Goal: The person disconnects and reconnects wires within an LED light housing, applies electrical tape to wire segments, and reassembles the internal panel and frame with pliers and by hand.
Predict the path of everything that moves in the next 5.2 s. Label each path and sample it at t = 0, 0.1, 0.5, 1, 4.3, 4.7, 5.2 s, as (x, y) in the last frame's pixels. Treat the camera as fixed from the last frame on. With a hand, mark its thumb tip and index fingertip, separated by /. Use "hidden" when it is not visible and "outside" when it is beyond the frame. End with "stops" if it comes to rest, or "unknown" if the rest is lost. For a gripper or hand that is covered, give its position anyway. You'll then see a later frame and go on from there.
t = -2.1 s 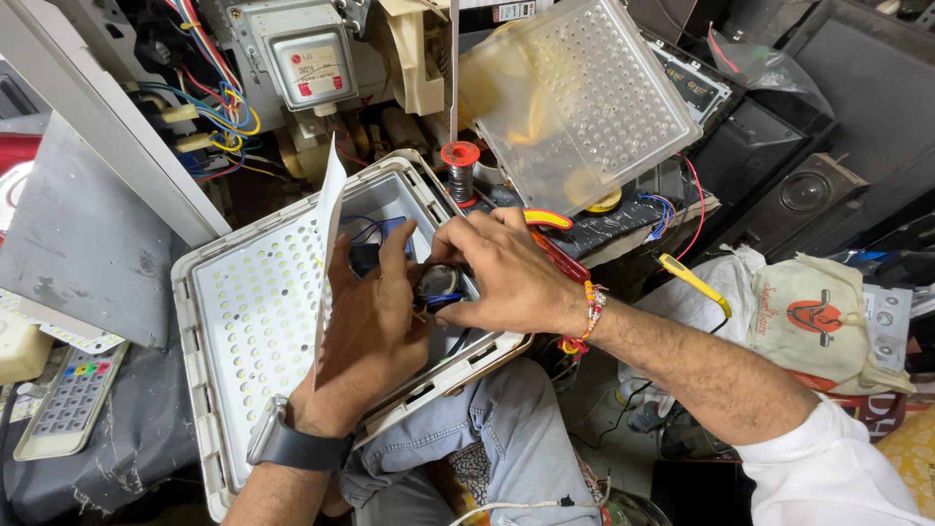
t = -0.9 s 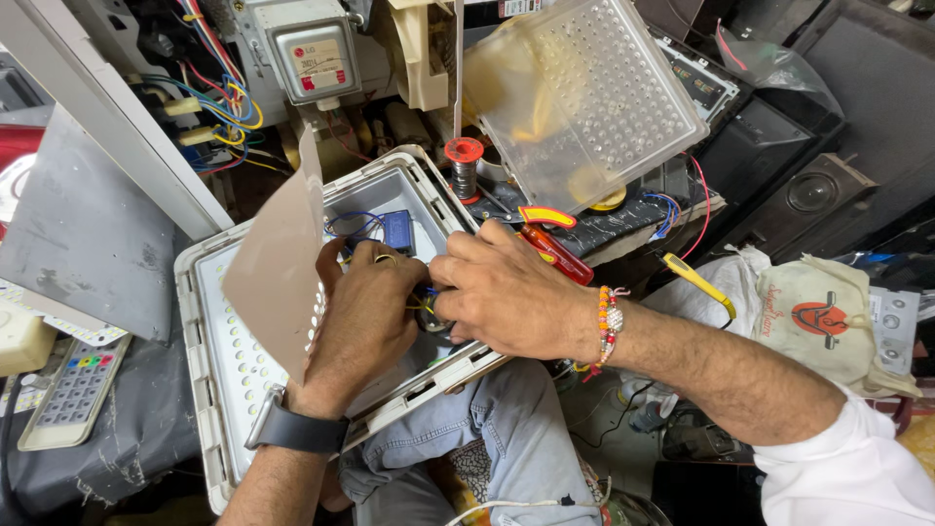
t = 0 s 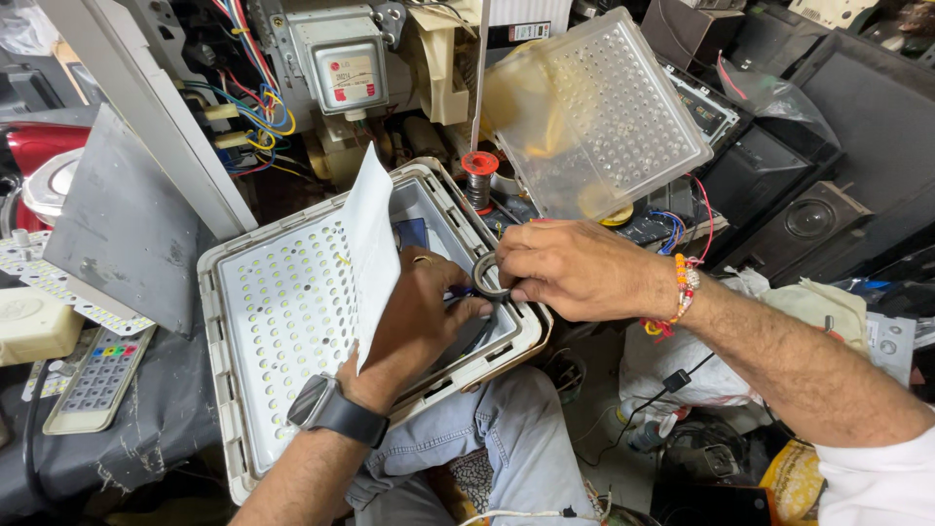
white perforated reflector sheet: (355, 285) (347, 284) (366, 273) (355, 276) (375, 267) (412, 260) (362, 254)
black electrical tape roll: (492, 276) (491, 272) hidden hidden (613, 370) hidden hidden
left hand: (488, 309)/(465, 288) (477, 300)/(473, 288) (464, 302)/(461, 286) (465, 294)/(458, 284) (512, 267)/(488, 279) (498, 258)/(480, 270) (482, 261)/(453, 262)
right hand: (516, 300)/(514, 281) (514, 300)/(507, 279) (482, 296)/(482, 267) (473, 316)/(480, 282) (626, 419)/(610, 397) (592, 408)/(588, 386) (553, 350)/(552, 334)

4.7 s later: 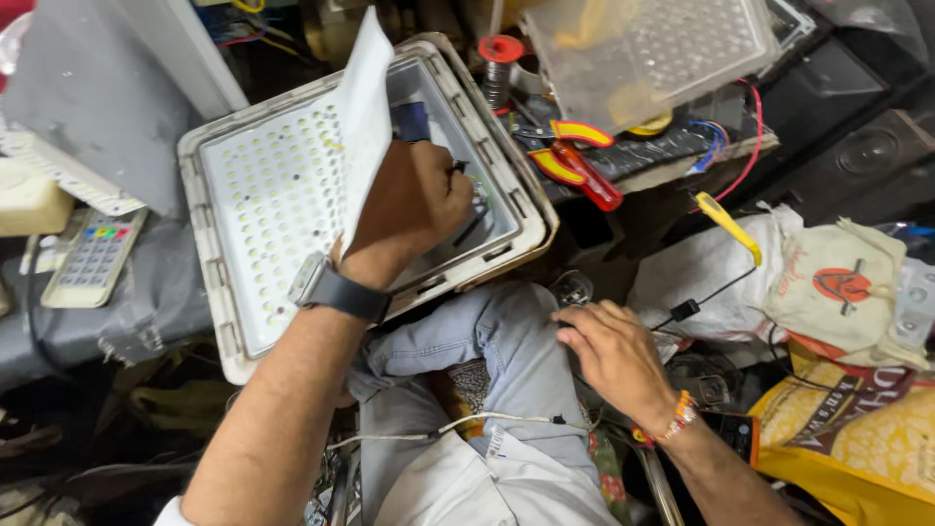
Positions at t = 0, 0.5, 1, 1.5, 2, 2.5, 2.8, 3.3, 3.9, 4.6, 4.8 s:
white perforated reflector sheet: (351, 168) (289, 160) (335, 158) (269, 150) (280, 170) (324, 181) (295, 161) (313, 167) (200, 164) (249, 158) (279, 174)
blue and black LED driver with wires: (411, 123) (411, 123) (411, 123) (411, 123) (411, 123) hidden hidden hidden (395, 193) (380, 138) hidden
left hand: (459, 170)/(440, 183) (443, 172)/(410, 173) (441, 207)/(426, 206) (410, 203)/(394, 200) (416, 194)/(418, 191) (452, 222)/(417, 157) (481, 336)/(478, 288) (401, 236)/(278, 124) (242, 228)/(211, 201) (320, 251)/(257, 189) (370, 276)/(296, 184)
right hand: (559, 334)/(556, 312) (528, 272)/(529, 256) (483, 260)/(481, 234) (474, 283)/(478, 263) (480, 271)/(486, 259) (490, 270)/(493, 257) (549, 288)/(551, 263) (416, 127)/(384, 91) (317, 158)/(312, 133) (418, 212)/(418, 205) (379, 179)/(375, 161)

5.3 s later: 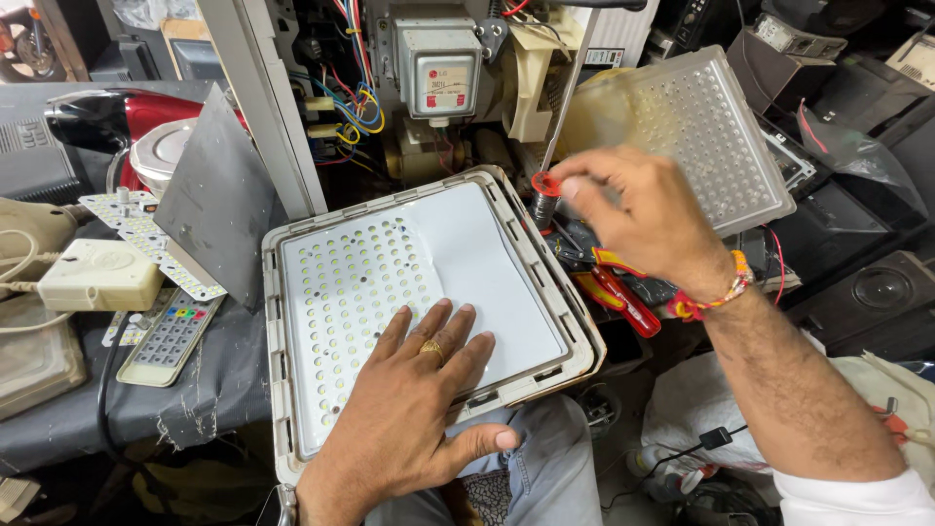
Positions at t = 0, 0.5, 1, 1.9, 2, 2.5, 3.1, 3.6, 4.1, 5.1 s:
white perforated reflector sheet: (427, 307) (416, 302) (417, 302) (423, 279) (427, 278) (421, 287) (429, 282) (433, 286) (436, 287) (429, 291)
red-handled screwdriver: (622, 298) (622, 298) (622, 298) (622, 298) (622, 298) (622, 298) (622, 298) (622, 298) (619, 341) (614, 410)
left hand: (515, 438)/(478, 333) (453, 411)/(417, 329) (409, 285)/(377, 234) (404, 283)/(372, 229) (404, 281)/(373, 228) (447, 310)/(392, 224) (466, 317)/(446, 236) (465, 346)/(455, 246) (461, 348)/(451, 252) (455, 308)/(414, 232)
right hand: (555, 202)/(549, 182) (420, 294)/(412, 226) (424, 192)/(437, 169) (419, 248)/(425, 224) (421, 231)/(430, 211) (457, 165)/(447, 159) (421, 118)/(440, 156) (408, 122)/(451, 162) (639, 383)/(666, 375) (611, 420)/(621, 396)

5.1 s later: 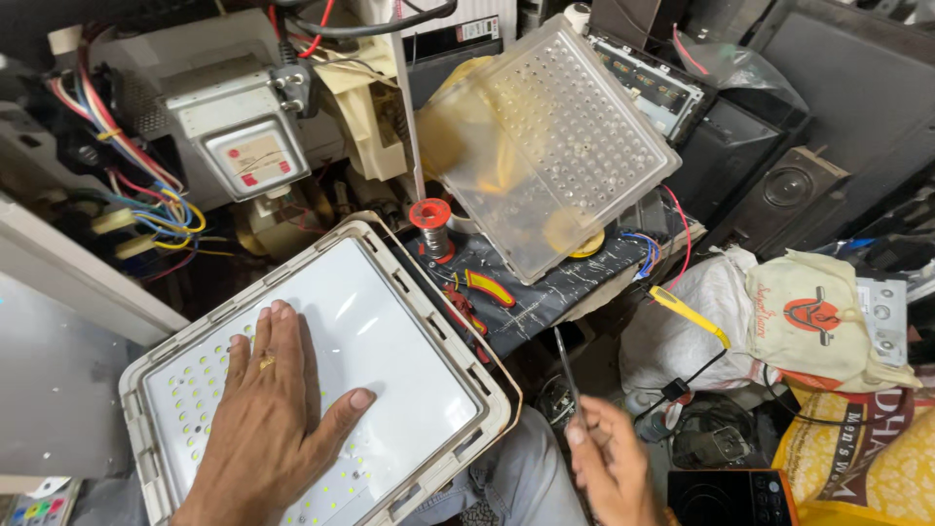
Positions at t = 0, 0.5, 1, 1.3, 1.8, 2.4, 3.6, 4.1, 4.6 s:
white perforated reflector sheet: (321, 387) (314, 389) (306, 387) (316, 375) (314, 372) (334, 425) (334, 425) (334, 425) (314, 381)
clear plastic lens cover: (548, 149) (548, 149) (559, 130) (571, 136) (664, 27) (599, 162) (273, 411) (261, 428) (262, 397)
red-handled screwdriver: (574, 402) (493, 266) (488, 288) stops
left hand: (362, 390)/(290, 315) (374, 389)/(311, 328) (378, 388)/(307, 325) (384, 389)/(322, 322) (367, 383)/(323, 324) (336, 311)/(26, 49) (145, 492)/(148, 516) (171, 492)/(148, 500) (217, 478)/(137, 460)
right hand: (569, 426)/(574, 393) (476, 272)/(473, 241) (616, 100)/(675, 68) (636, 90)/(641, 93) outside outside (383, 316)/(396, 266) (385, 341)/(377, 289) (428, 336)/(414, 254)

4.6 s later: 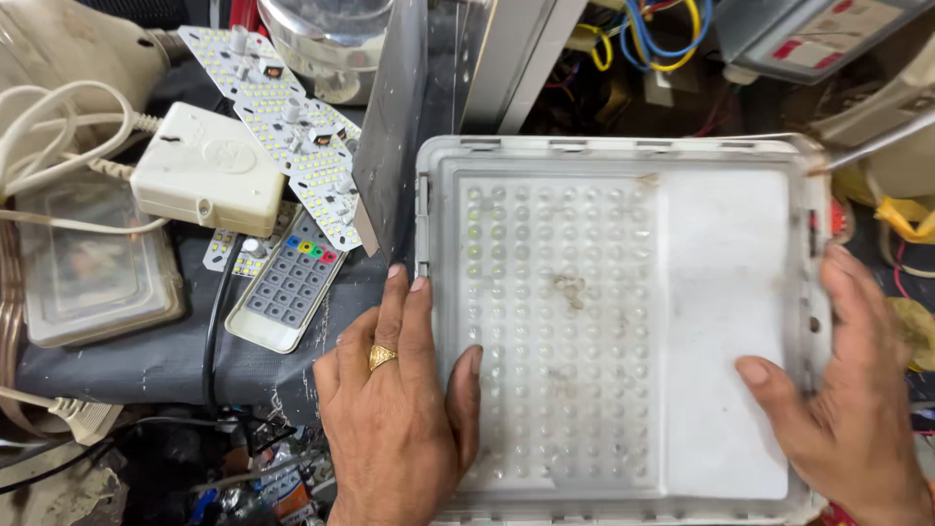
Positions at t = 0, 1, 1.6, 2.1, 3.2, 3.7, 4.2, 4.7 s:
LED floodlight housing: (621, 333) (619, 333) (640, 431) outside outside outside outside outside
clear plastic lens cover: (621, 330) (617, 324) (630, 452) outside outside outside outside outside
left hand: (466, 353)/(416, 284) (464, 309)/(407, 260) (443, 429)/(437, 375) outside/(459, 470) outside outside outside outside
right hand: (746, 358)/(832, 267) (776, 313)/(834, 242) (766, 479)/(818, 374) outside/(757, 508) outside outside outside outside

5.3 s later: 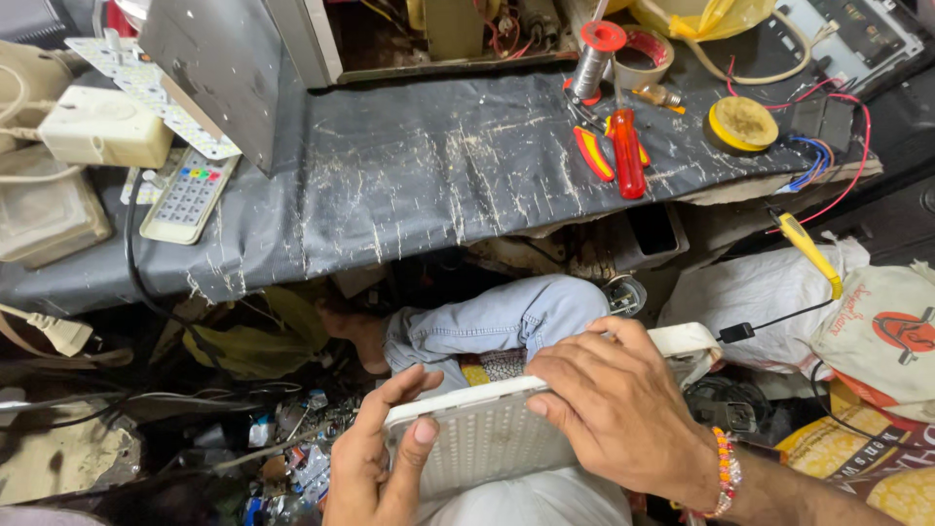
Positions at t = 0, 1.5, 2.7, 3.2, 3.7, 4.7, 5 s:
LED floodlight housing: (526, 412) (592, 387) (550, 381) (547, 387) (575, 391) (550, 399) (530, 386)
clear plastic lens cover: (497, 441) (608, 413) (572, 409) (548, 402) (561, 419) (538, 430) (532, 410)
left hand: (437, 422)/(420, 374) (602, 362)/(590, 319) (541, 348)/(537, 319) (468, 363)/(458, 349) (465, 404)/(415, 322) (494, 402)/(469, 354) (451, 391)/(438, 351)
right hand: (532, 404)/(533, 368) (621, 361)/(635, 308) (567, 347)/(592, 306) (623, 393)/(627, 343) (604, 404)/(646, 338) (551, 403)/(557, 332) (590, 373)/(628, 282)

